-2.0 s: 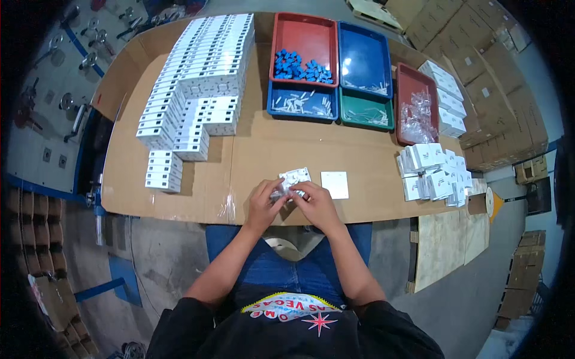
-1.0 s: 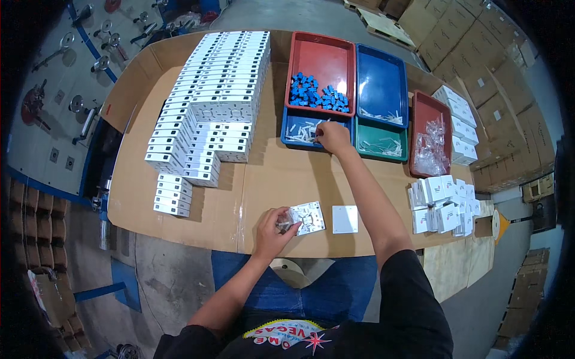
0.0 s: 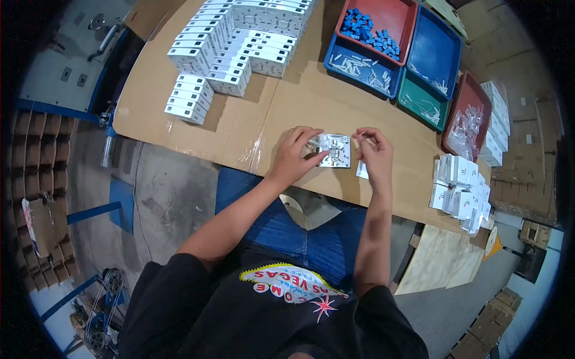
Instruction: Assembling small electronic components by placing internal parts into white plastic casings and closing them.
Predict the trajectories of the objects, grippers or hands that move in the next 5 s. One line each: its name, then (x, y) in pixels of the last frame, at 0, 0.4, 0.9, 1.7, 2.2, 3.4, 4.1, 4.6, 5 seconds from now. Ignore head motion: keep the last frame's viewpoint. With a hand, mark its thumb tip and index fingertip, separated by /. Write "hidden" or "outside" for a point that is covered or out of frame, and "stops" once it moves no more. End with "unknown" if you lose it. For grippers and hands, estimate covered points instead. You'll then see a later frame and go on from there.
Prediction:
small clear plastic bag: (314, 144) (320, 146) (322, 147) (314, 147) (311, 144) (309, 147) (322, 148) (319, 150) (327, 149)
small white plastic tube: (358, 136) (336, 143) (330, 144) hidden hidden hidden hidden hidden hidden
thin white pin: hidden hidden hidden hidden hidden (431, 113) (339, 150) (322, 151) hidden
right hand: (359, 137)/(357, 131) (341, 146)/(341, 143) (334, 144)/(336, 141) (327, 148)/(326, 146) (424, 121)/(423, 120) (431, 117)/(431, 117) (342, 151)/(342, 149) (325, 152)/(325, 151) (340, 154)/(336, 151)

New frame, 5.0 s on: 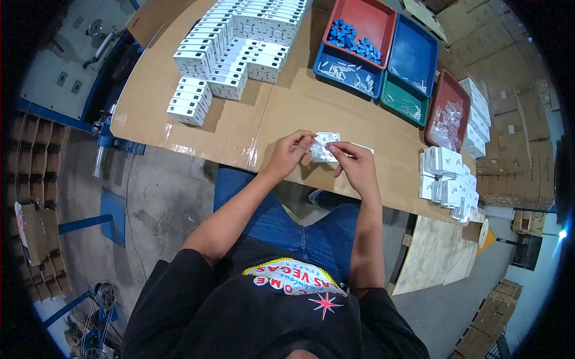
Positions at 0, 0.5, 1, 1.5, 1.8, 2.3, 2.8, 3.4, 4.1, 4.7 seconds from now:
small clear plastic bag: (319, 146) (324, 144) (328, 146) (328, 140) (300, 141) (293, 140) (293, 141) (304, 135) (319, 152) (320, 159)
small white plastic stick: hidden hidden hidden hidden hidden hidden (413, 85) (346, 140) (330, 152) (325, 159)
left hand: (315, 144)/(315, 133) (313, 137)/(320, 139) (317, 139)/(321, 141) (316, 130)/(322, 131) (290, 129)/(293, 131) (285, 128)/(289, 133) (285, 129)/(289, 135) (302, 129)/(303, 131) (320, 157)/(315, 141) (319, 156)/(316, 149)
right hand: (332, 149)/(327, 147) (334, 147)/(333, 147) (338, 145)/(337, 143) (339, 146)/(338, 140) (382, 119)/(379, 117) (418, 89)/(415, 87) (413, 86)/(412, 85) (350, 140)/(347, 137) (332, 157)/(332, 151) (326, 163)/(327, 159)

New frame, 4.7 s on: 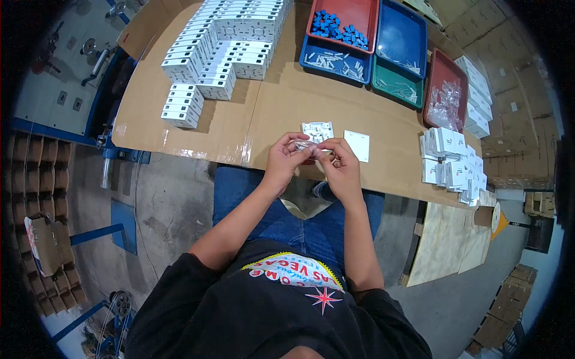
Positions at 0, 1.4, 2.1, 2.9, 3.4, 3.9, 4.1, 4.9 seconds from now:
small clear plastic bag: (311, 149) (315, 167) (316, 169) (319, 164) stops
left hand: (310, 146)/(307, 139) (310, 162)/(313, 158) (310, 162)/(314, 157) (314, 160)/(315, 152) (314, 156)/(317, 150) stops
right hand: (317, 152)/(318, 148) (330, 169)/(329, 165) (328, 169)/(327, 167) (331, 164)/(333, 163) (330, 161)/(333, 159) stops

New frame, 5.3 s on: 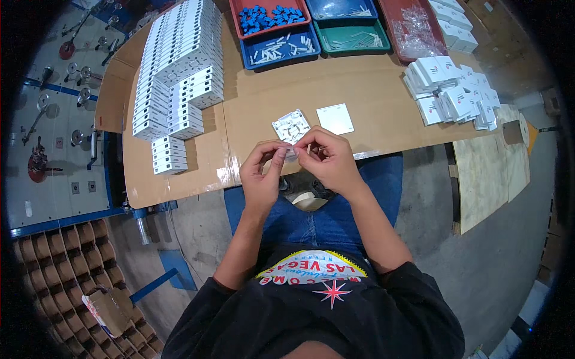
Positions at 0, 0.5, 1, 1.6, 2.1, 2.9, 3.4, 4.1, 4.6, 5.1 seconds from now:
small clear plastic bag: (290, 154) (290, 155) (289, 155) (285, 156) (287, 171) (294, 158) (294, 130) (297, 132) (297, 134) (298, 136)
left hand: (283, 151)/(283, 146) (286, 153)/(285, 149) (287, 151)/(286, 148) (275, 145)/(283, 145) (287, 162)/(287, 155) (291, 160)/(291, 153) (290, 136)/(289, 129) (290, 135)/(288, 132) (291, 137)/(289, 134) (293, 146)/(292, 135)
right hand: (298, 153)/(300, 151) (296, 154)/(299, 151) (295, 153)/(297, 150) (294, 150)/(294, 149) (295, 162)/(293, 160) (306, 158)/(304, 154) (304, 127)/(303, 124) (311, 131)/(307, 127) (314, 139)/(310, 133) (316, 146)/(310, 136)

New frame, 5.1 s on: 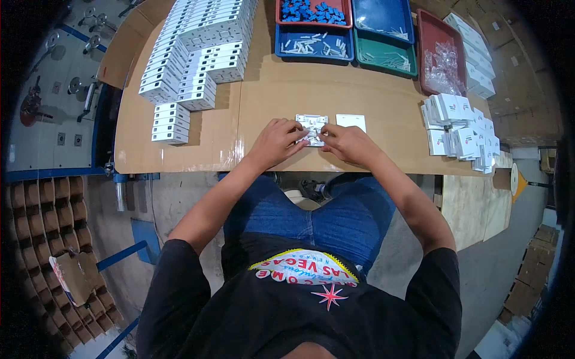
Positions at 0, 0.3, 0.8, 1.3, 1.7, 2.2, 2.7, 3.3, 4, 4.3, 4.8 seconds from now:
small blue component: hidden hidden hidden hidden hidden hidden hidden (340, 19) (334, 34) (335, 73) (324, 114)
left hand: (304, 144)/(305, 133) (302, 148)/(304, 135) (302, 150)/(299, 128) (305, 151)/(291, 117) stops
right hand: (326, 149)/(321, 138) (324, 152)/(323, 141) (326, 150)/(325, 140) (333, 116)/(335, 109) (339, 29)/(339, 26) (339, 17)/(332, 10) (340, 17)/(338, 11) (342, 21)/(340, 16) (344, 29)/(333, 29) (342, 78)/(332, 66) (321, 127)/(323, 103)

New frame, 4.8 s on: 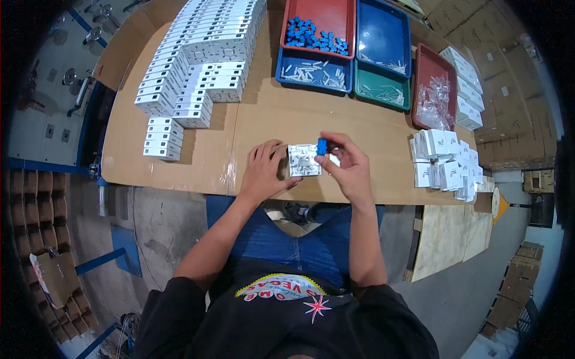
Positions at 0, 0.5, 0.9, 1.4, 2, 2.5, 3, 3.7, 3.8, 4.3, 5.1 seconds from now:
flat white square cover: (335, 162) (335, 162) (335, 162) (335, 162) (335, 162) (335, 162) (335, 162) (335, 162) (335, 162) (335, 162) (357, 163)
small blue component: (322, 147) (297, 150) (297, 149) (296, 150) (296, 150) (296, 151) (295, 150) (294, 150) (294, 150) (294, 150) (284, 142)
right hand: (318, 160)/(322, 136) (300, 157)/(301, 143) (298, 157)/(298, 143) (298, 158)/(298, 144) (299, 158)/(297, 144) (299, 157)/(297, 145) (299, 156)/(296, 145) (292, 170)/(297, 149) (290, 171)/(298, 149) (312, 157)/(316, 137) (359, 161)/(352, 155)

